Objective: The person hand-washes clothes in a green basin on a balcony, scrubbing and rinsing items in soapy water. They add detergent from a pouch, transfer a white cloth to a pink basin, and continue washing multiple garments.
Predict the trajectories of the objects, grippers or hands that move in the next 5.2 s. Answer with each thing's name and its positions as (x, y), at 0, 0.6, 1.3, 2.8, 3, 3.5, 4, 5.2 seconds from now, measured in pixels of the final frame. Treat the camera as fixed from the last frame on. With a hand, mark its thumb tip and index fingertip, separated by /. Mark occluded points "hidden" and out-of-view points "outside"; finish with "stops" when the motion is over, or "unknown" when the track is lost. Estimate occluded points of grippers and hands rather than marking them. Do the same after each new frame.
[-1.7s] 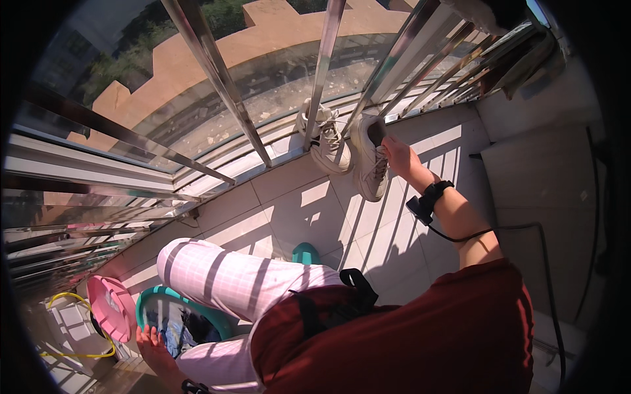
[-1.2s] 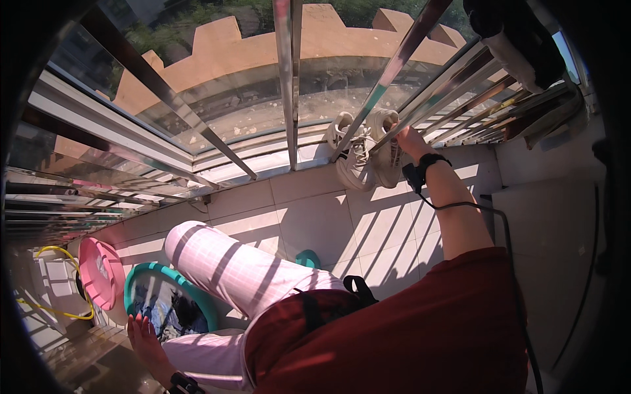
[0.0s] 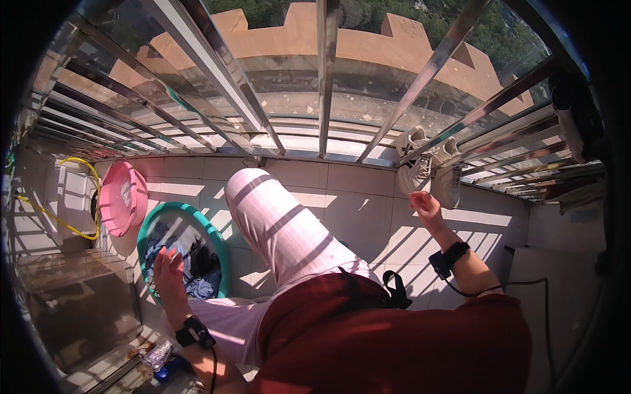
green plastic stool: (320, 250) (320, 250) (320, 250) (299, 274) (281, 277) (251, 276) stops
left hand: (163, 258)/(163, 248) (155, 332)/(152, 324) (160, 369)/(154, 364) (145, 348)/(144, 343) (143, 344)/(142, 340) (141, 318)/(141, 316) (194, 288)/(199, 293) (194, 274)/(199, 276)
right hand: (412, 200)/(410, 195) (148, 255)/(145, 255) (229, 303)/(231, 301) (276, 273)/(285, 257) (261, 274)/(269, 262) (164, 263)/(168, 260) (191, 265)/(188, 256) (194, 240)/(201, 232)

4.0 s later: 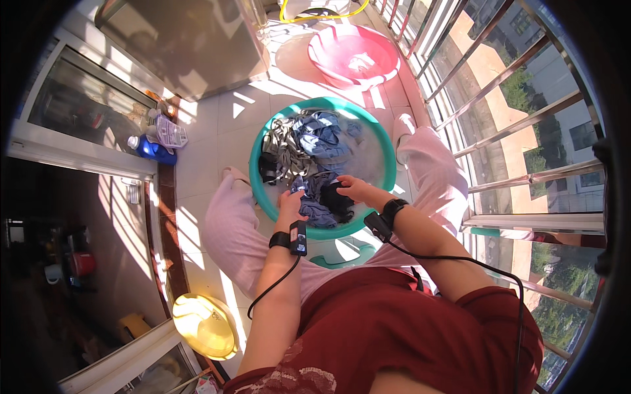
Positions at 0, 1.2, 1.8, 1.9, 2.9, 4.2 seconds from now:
light blue garment: (320, 136) (324, 152) (322, 164) (319, 166) (331, 170) (318, 181)
left hand: (303, 191)/(290, 190) (310, 180)/(308, 184) (319, 198)/(317, 205) (319, 203)/(317, 211) (312, 179)/(306, 167) (301, 209)/(294, 213)
right hand: (337, 190)/(338, 178) (347, 169)/(354, 174) (315, 148)/(317, 127) (310, 152)/(312, 135) (354, 154)/(358, 140) (366, 150)/(370, 146)

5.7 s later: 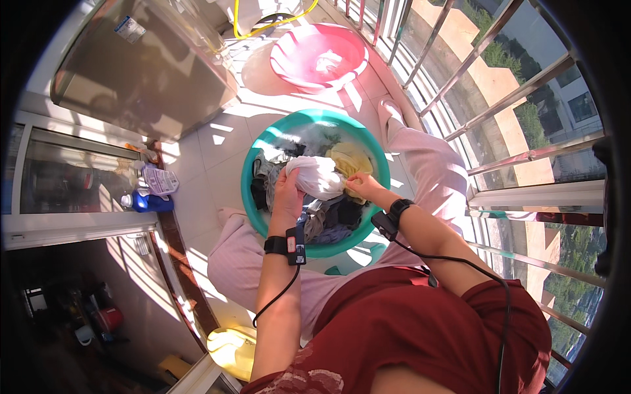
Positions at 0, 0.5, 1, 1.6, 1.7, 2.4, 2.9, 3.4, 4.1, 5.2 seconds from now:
white printed cloth: (315, 176) (281, 129) (303, 131) (311, 150) (310, 157) (301, 141) (302, 161) (307, 194) (301, 197) (303, 198)
left hand: (296, 169)/(299, 161) (238, 117)/(252, 105) (272, 132)/(267, 129) (322, 167)/(315, 156) (322, 169)/(314, 163) (289, 143)/(306, 153) (276, 152)/(285, 146) (299, 207)/(291, 210) (273, 211)/(276, 204) (269, 206)/(273, 207)
right hand: (343, 188)/(349, 179) (317, 159)/(308, 141) (343, 112)/(333, 116) (329, 160)/(322, 146) (330, 167)/(324, 161) (314, 145)/(304, 136) (327, 194)/(316, 168) (331, 219)/(329, 218) (325, 178)/(327, 177) (326, 169)/(326, 169)

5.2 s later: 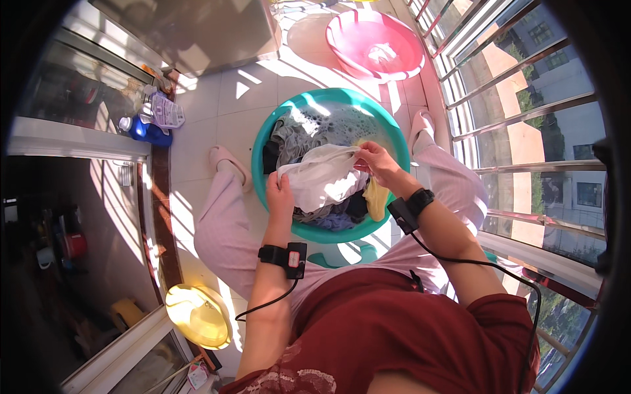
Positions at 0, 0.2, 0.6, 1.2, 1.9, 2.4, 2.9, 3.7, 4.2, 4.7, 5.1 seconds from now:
white printed cloth: (321, 177) (329, 156) (354, 97) (336, 176) (335, 159) (339, 151) (330, 168) (338, 175) (354, 178) (343, 155) (323, 175)
left hand: (284, 173)/(286, 176) (281, 146)/(282, 147) (265, 73)/(280, 60) (328, 194)/(317, 176) (304, 133)/(316, 125) (333, 176)/(324, 155) (293, 144)/(310, 136) (314, 164)/(310, 163) (343, 169)/(348, 175) (280, 154)/(284, 152) (282, 160)/(280, 158)
right hand: (354, 156)/(353, 156) (375, 115)/(369, 112) (433, 62)/(412, 31) (361, 162)/(353, 155) (348, 157)/(341, 141) (345, 119)/(330, 115) (350, 173)/(343, 153) (363, 147)/(340, 155) (359, 158)/(354, 159) (399, 121)/(392, 116) (355, 175)/(358, 153)

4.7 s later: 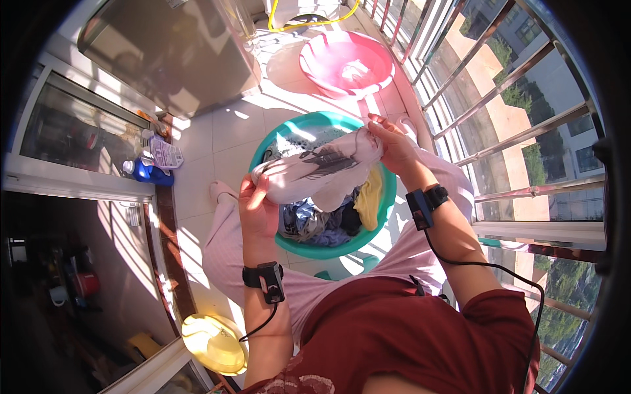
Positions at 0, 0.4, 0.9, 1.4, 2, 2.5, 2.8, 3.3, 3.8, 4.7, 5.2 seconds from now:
white printed cloth: (320, 169) (309, 192) (302, 175) (321, 145) (335, 139) (323, 181) (334, 171) (325, 179) (309, 181) (305, 199) (305, 191)
left hand: (262, 176)/(265, 174) (267, 183)/(265, 181) (238, 171)/(236, 155) (267, 185)/(244, 171) (297, 177)/(288, 171) (343, 184)/(343, 174) (303, 174)/(310, 169) (308, 190)/(294, 176) (301, 173)/(297, 173) (283, 205)/(280, 200) (266, 185)/(266, 180)
right hand: (369, 128)/(364, 125) (342, 188)/(342, 167) (359, 154)/(348, 156) (371, 81)/(351, 89) (343, 79)/(320, 91) (324, 159)/(309, 165) (351, 133)/(338, 140) (345, 150)/(329, 161) (321, 198)/(315, 189) (323, 200)/(319, 190) (339, 188)/(336, 182)

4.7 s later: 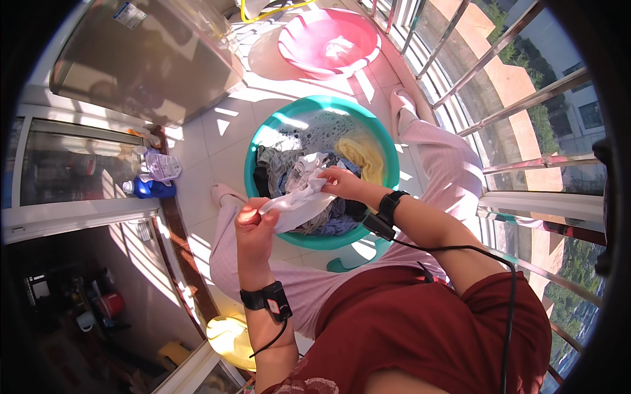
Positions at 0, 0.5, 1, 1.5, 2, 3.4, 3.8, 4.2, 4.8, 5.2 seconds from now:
white printed cloth: (301, 195) (298, 188) (291, 193) (288, 177) (300, 180) (306, 180) (295, 180) (301, 186) (311, 187) (305, 189)
left hand: (272, 211)/(270, 206) (254, 191)/(253, 187) (248, 199)/(248, 192) (234, 197)/(236, 195) (254, 197)/(256, 197) (318, 176)/(318, 169) (308, 170)/(300, 150) (316, 178)/(313, 166) (298, 191)/(309, 175) (324, 181)/(332, 176)
right hand: (323, 191)/(317, 180) (336, 177)/(333, 170) (330, 189)/(331, 181) (340, 144)/(326, 130) (348, 146)/(349, 143) (325, 201)/(312, 181) (318, 211)/(311, 193) (330, 162)/(330, 160) (333, 132)/(335, 137) (335, 203)/(326, 175)

